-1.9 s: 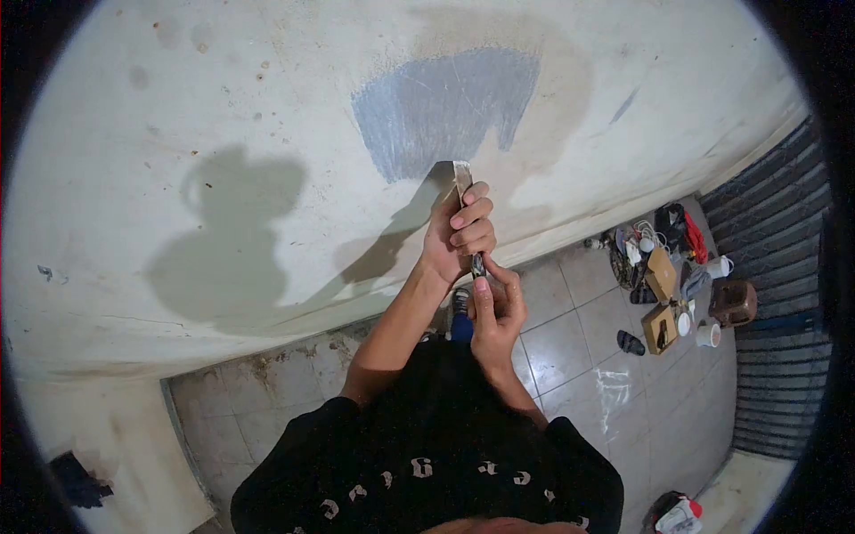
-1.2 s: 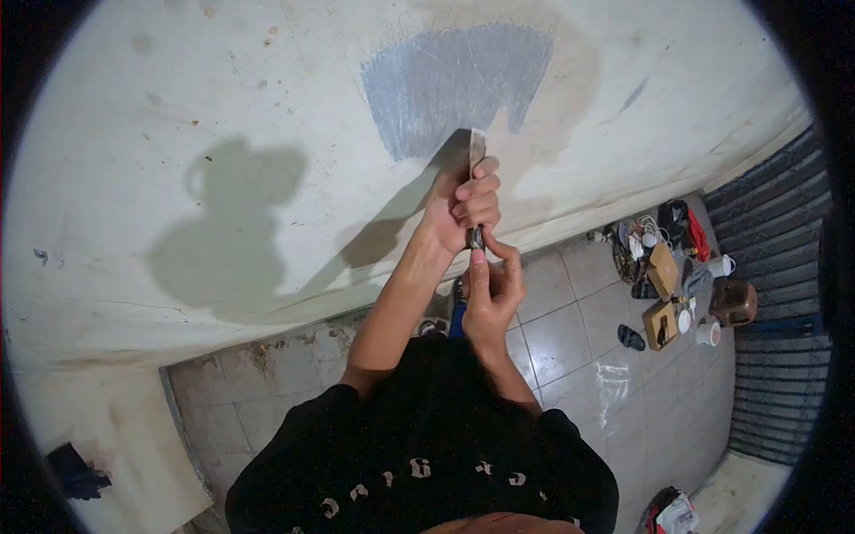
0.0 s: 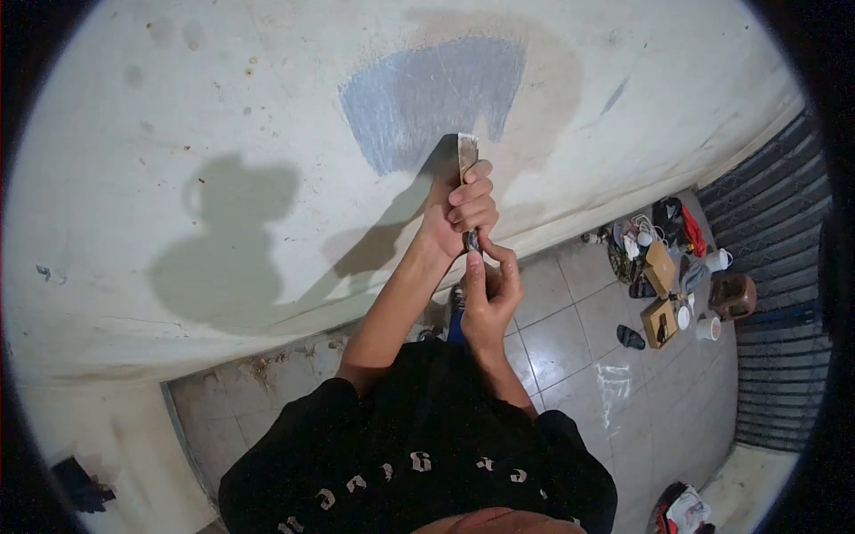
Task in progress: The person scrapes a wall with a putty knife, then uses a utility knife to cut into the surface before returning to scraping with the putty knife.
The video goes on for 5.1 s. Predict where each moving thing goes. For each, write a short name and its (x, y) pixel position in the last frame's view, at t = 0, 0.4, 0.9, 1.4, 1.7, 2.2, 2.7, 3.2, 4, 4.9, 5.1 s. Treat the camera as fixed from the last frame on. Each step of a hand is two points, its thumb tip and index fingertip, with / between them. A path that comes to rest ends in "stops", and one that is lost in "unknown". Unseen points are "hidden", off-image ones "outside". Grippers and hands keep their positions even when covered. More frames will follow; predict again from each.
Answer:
metal putty knife with black handle: (470, 224) (465, 232) (472, 227) (466, 229) (464, 235) (462, 234) (467, 228) (470, 230) (477, 231) (488, 214) (487, 220)
left hand: (463, 156)/(463, 177) (456, 168)/(454, 188) (460, 157)/(458, 178) (451, 165)/(451, 186) (449, 174)/(445, 190) (477, 168)/(496, 179) (472, 145)/(489, 168) (472, 149)/(486, 171) (471, 151)/(488, 174) (483, 138)/(494, 163) (477, 140)/(492, 166)
right hand: (469, 261)/(472, 247) (469, 264)/(472, 251) (471, 261)/(476, 246) (468, 263)/(473, 248) (468, 266)/(472, 249) (465, 264)/(474, 244) (467, 254)/(475, 229) (473, 255)/(480, 232) (477, 265)/(484, 243) (491, 248)/(497, 223) (491, 249)/(496, 225)

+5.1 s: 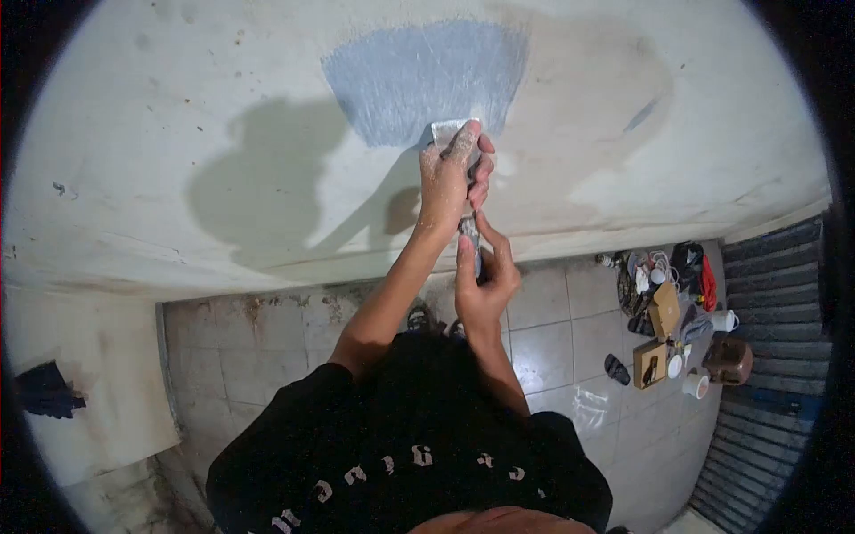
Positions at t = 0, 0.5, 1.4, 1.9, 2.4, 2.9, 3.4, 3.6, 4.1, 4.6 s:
metal putty knife with black handle: (468, 211) (481, 186) (467, 216) (467, 216) (466, 211) (464, 208) (473, 192) (467, 206) stops
left hand: (472, 128)/(484, 158) (483, 105)/(496, 141) (472, 135)/(485, 162) (471, 138)/(483, 168) (471, 126)/(483, 158) (471, 123)/(484, 155) (484, 109)/(494, 146) (477, 115)/(486, 150) (478, 118)/(489, 151) (483, 110)/(494, 143)
right hand: (466, 242)/(478, 219) (474, 231)/(488, 204) (468, 243)/(475, 218) (467, 250)/(474, 229) (469, 237)/(479, 217) (465, 243)/(475, 221) (470, 231)/(479, 210) (465, 238)/(474, 219) (466, 233)/(477, 214) (471, 233)/(481, 212)

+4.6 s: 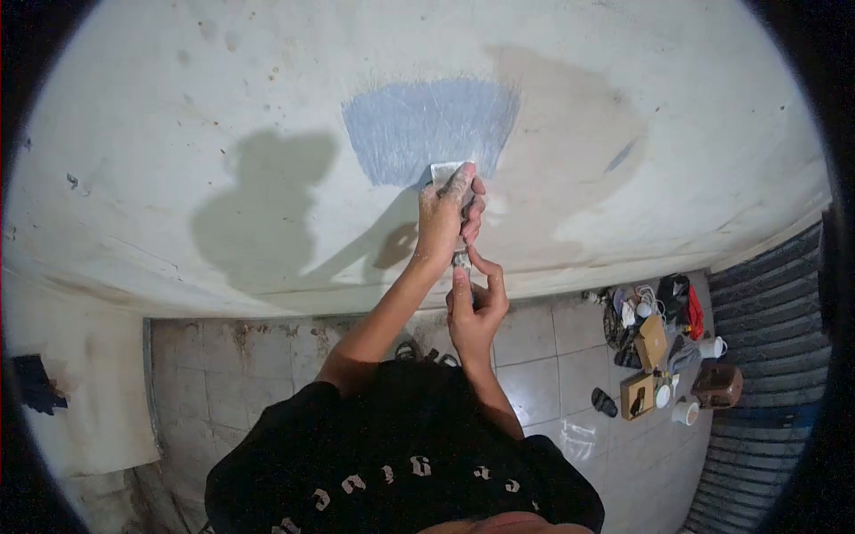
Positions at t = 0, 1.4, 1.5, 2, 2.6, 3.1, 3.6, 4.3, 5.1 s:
metal putty knife with black handle: (460, 243) (459, 247) (461, 251) (454, 247) (457, 240) (472, 226) (448, 286) (504, 413) (408, 362)
left hand: (475, 158)/(484, 187) (474, 163)/(480, 190) (472, 175)/(478, 202) (475, 170)/(479, 197) (480, 165)/(482, 194) (494, 140)/(498, 172) (438, 232)/(446, 248) (356, 417)/(358, 423) (377, 319)/(395, 309)
right hand: (461, 267)/(470, 249) (457, 272)/(465, 254) (458, 276)/(465, 259) (451, 272)/(458, 256) (452, 268)/(459, 252) (469, 254)/(477, 239) (452, 304)/(457, 292) (501, 406)/(499, 422) (412, 380)/(422, 366)

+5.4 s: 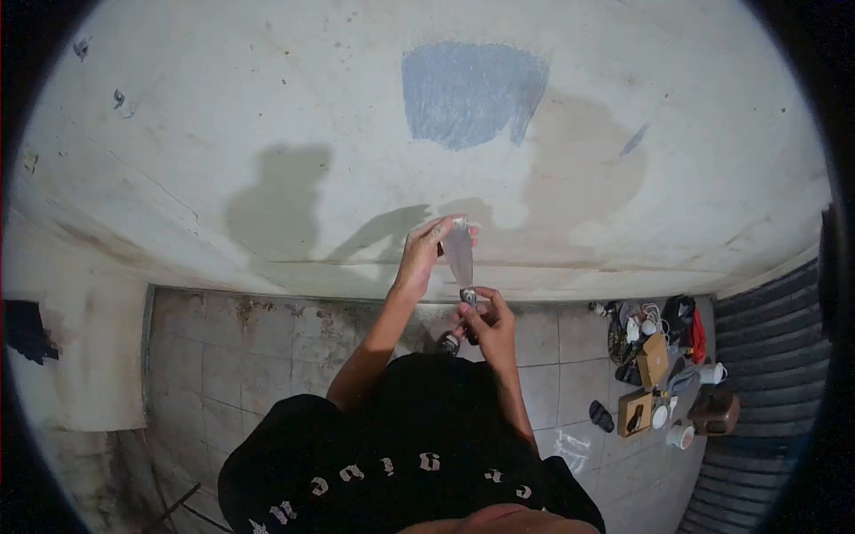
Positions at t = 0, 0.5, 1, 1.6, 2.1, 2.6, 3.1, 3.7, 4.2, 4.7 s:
metal putty knife with black handle: (466, 283) (539, 216) (556, 132) (525, 107) (535, 112) (541, 115) (538, 115) (538, 111) (529, 142) (480, 252)
left hand: (448, 219)/(463, 219) (491, 183)/(491, 186) (490, 145)/(492, 140) (505, 159)/(503, 151) (508, 121)/(517, 102) (501, 119)/(505, 105) (501, 120)/(503, 108) (499, 124)/(501, 111) (506, 147)/(501, 135) (453, 212)/(450, 211)
right hand: (464, 307)/(470, 293) (579, 230)/(582, 218) (676, 146)/(608, 159) (626, 99)/(583, 133) (626, 98)/(577, 127) (658, 122)/(592, 132) (659, 134)/(588, 138) (655, 123)/(589, 130) (625, 146)/(574, 164) (505, 280)/(504, 274)

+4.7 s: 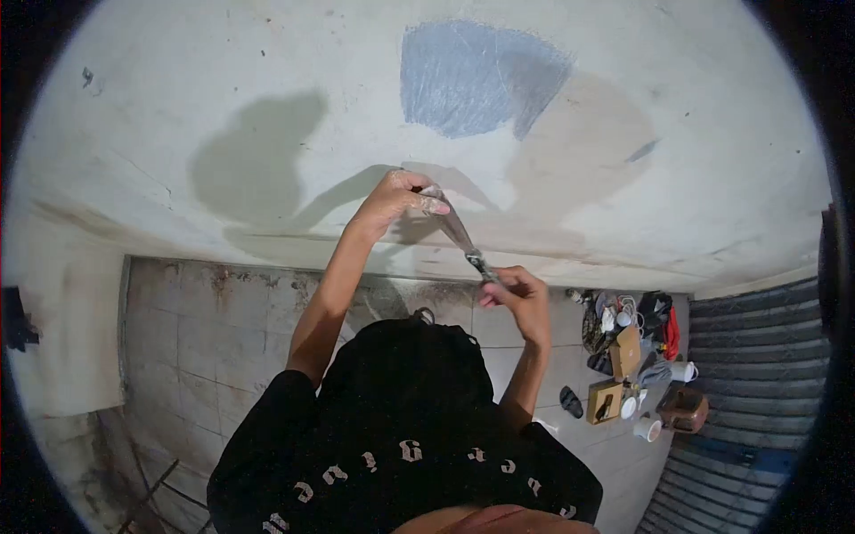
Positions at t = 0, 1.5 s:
metal putty knife with black handle: (469, 248) (485, 213)
left hand: (444, 204)/(440, 201) (479, 145)/(499, 157)
right hand: (492, 279)/(492, 272) (490, 237)/(490, 212)

